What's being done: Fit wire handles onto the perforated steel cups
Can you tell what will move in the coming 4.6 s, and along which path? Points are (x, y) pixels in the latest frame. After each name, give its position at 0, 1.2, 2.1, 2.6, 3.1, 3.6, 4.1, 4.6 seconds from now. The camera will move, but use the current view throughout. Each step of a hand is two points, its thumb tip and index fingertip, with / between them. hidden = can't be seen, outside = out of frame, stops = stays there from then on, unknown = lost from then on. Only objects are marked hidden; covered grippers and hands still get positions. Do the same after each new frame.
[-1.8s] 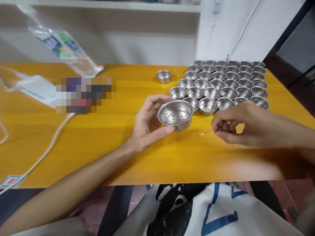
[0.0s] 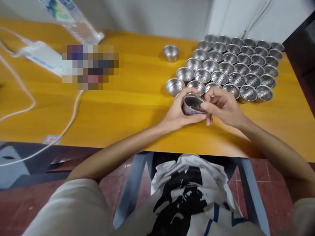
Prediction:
perforated steel cup: (193, 106) (196, 111) (203, 104) stops
perforated steel cup: (171, 53) (171, 53) (171, 53) (171, 53) (177, 70) (186, 93) (184, 91) (186, 87)
curved wire handle: (211, 97) (199, 112) hidden hidden hidden hidden hidden hidden
curved wire handle: hidden hidden hidden hidden hidden (209, 66) (184, 71) (184, 70)
left hand: (207, 120)/(198, 96) (208, 128)/(202, 103) (184, 113)/(183, 96) (167, 72)/(162, 67) unknown
right hand: (199, 108)/(207, 104) (200, 110)/(201, 99) (210, 101)/(205, 97) (231, 107)/(233, 111) (237, 119)/(233, 118) (215, 66)/(204, 72) (185, 65)/(184, 77) (184, 65)/(183, 75)

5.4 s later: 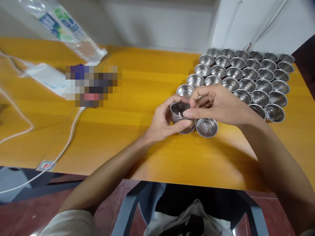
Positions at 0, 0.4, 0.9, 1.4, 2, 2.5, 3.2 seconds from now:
perforated steel cup: (181, 111) (178, 115) (179, 115) (177, 111) (233, 134) (228, 128) (230, 128)
curved wire handle: (196, 98) (193, 102) (194, 104) (186, 102) hidden hidden hidden
left hand: (192, 125)/(189, 106) (192, 129)/(188, 108) (192, 127)/(188, 108) (194, 123)/(183, 100) (168, 91)/(170, 87) (173, 95)/(174, 93) (172, 94)/(172, 86)
right hand: (181, 117)/(192, 113) (179, 122)/(194, 115) (179, 125)/(193, 117) (183, 113)/(189, 100) (234, 120)/(230, 120) (227, 118)/(223, 118) (305, 91)/(312, 87)

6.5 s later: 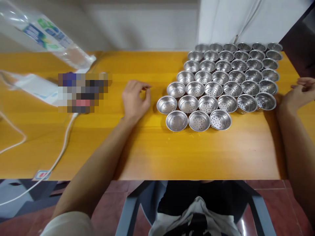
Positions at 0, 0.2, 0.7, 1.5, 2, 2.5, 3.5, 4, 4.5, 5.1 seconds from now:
perforated steel cup: (199, 121) (199, 121) (197, 122) (197, 134) (182, 110) (148, 87) stops
perforated steel cup: (176, 121) (176, 121) (176, 121) (176, 121) (176, 121) (173, 123) (125, 75) (146, 81) stops
perforated steel cup: (167, 105) (167, 105) (167, 105) (167, 105) (167, 105) (167, 105) (167, 105) (165, 105) (166, 108) (163, 111)
curved wire handle: hidden hidden hidden hidden (222, 142) (205, 147) stops
curved wire handle: hidden hidden hidden hidden hidden hidden (198, 157) (206, 156) stops
left hand: (149, 90)/(152, 90) (173, 118)/(167, 114) (184, 126)/(178, 126) (197, 148)/(200, 133) (186, 121)/(169, 107) (158, 98)/(147, 84) (143, 83)/(131, 86) (155, 86)/(151, 81) (179, 134)/(173, 95) (170, 125)/(162, 103)
right hand: (297, 91)/(302, 82) (296, 82)/(286, 79) (204, 131)/(202, 134) (204, 148)/(208, 145) (202, 168)/(210, 160) (187, 133)/(178, 127) (187, 146)/(199, 148) (183, 117)/(170, 116) (173, 123)/(172, 120) (189, 104)/(200, 119)

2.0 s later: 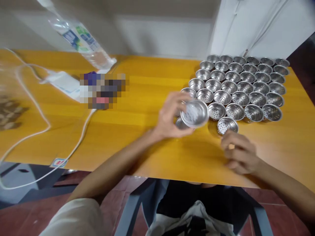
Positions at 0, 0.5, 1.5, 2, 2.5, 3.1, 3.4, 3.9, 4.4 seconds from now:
perforated steel cup: (194, 113) (164, 90) stops
perforated steel cup: (182, 123) (185, 124) (146, 78) (160, 84) stops
perforated steel cup: (178, 107) (178, 107) (178, 107) (177, 108) (180, 111) (181, 113) (156, 106) (158, 104) (158, 104)
perforated steel cup: (198, 108) (198, 108) (198, 108) (198, 108) (198, 108) (198, 108) (198, 108) (197, 109) (188, 113)
curved wire handle: (229, 147) (211, 150) stops
left hand: (196, 124)/(183, 109) (172, 100)/(163, 87) (161, 86)/(149, 88) (169, 89)/(164, 84) (189, 135)/(189, 99) (182, 126)/(176, 105) (162, 115)/(154, 95) (172, 105)/(160, 85) (192, 125)/(193, 106)
right hand: (211, 168)/(217, 162) (195, 135)/(187, 129) (199, 146)/(208, 149) (193, 120)/(180, 117) (186, 124)/(184, 122) (206, 108)/(212, 123) (193, 157)/(200, 157) (206, 114)/(200, 114) (191, 121)/(196, 119)

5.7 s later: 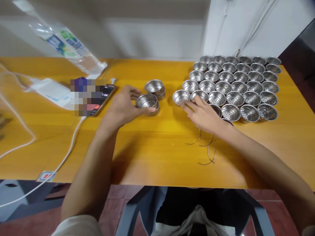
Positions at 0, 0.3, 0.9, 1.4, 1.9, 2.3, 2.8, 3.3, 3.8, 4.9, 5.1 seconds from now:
perforated steel cup: (228, 123) (228, 123) (228, 123) (228, 123) (228, 123) (228, 123) (228, 123) (228, 123) (221, 129) (198, 117) (193, 114)
perforated steel cup: (181, 98) (182, 108) (182, 120) (183, 119) (171, 106) (172, 105) (172, 105) (172, 105) (176, 107) (174, 89) (174, 89)
perforated steel cup: (215, 110) (215, 110) (215, 110) (215, 110) (215, 110) (210, 111) (189, 119) (168, 100) (172, 100) (171, 82) (171, 82)
left hand: (155, 109)/(140, 94) (172, 120)/(158, 83) (187, 135)/(188, 110) (187, 131)/(183, 114) (176, 115)/(181, 103) (186, 123)/(192, 107) (194, 132)/(193, 112) (175, 109)/(172, 100) (176, 111)/(176, 108) (205, 131)/(204, 105) (200, 123)/(196, 108)
right hand: (190, 112)/(181, 105) (182, 118)/(180, 115) (184, 130)/(192, 130) (199, 106)/(210, 118) (204, 132)/(202, 137) (216, 109)/(211, 115) (189, 123)/(201, 128) (191, 151)/(198, 151) (226, 119)/(220, 119) (194, 119)/(211, 125) (199, 106)/(217, 118)

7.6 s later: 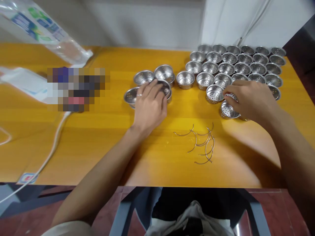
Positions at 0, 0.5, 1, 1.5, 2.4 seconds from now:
perforated steel cup: (215, 94) (198, 103) (192, 111) (188, 105) (185, 99)
perforated steel cup: (230, 109) (224, 113) (219, 118) (213, 122) (193, 119)
left hand: (165, 98)/(169, 98) (194, 124)/(195, 103) (197, 126)/(191, 106) (190, 114)/(188, 108) (198, 131)/(200, 109)
right hand: (225, 94)/(223, 95) (201, 112)/(197, 111) (196, 118)/(202, 122) (216, 107)/(225, 114) (197, 131)/(202, 128)

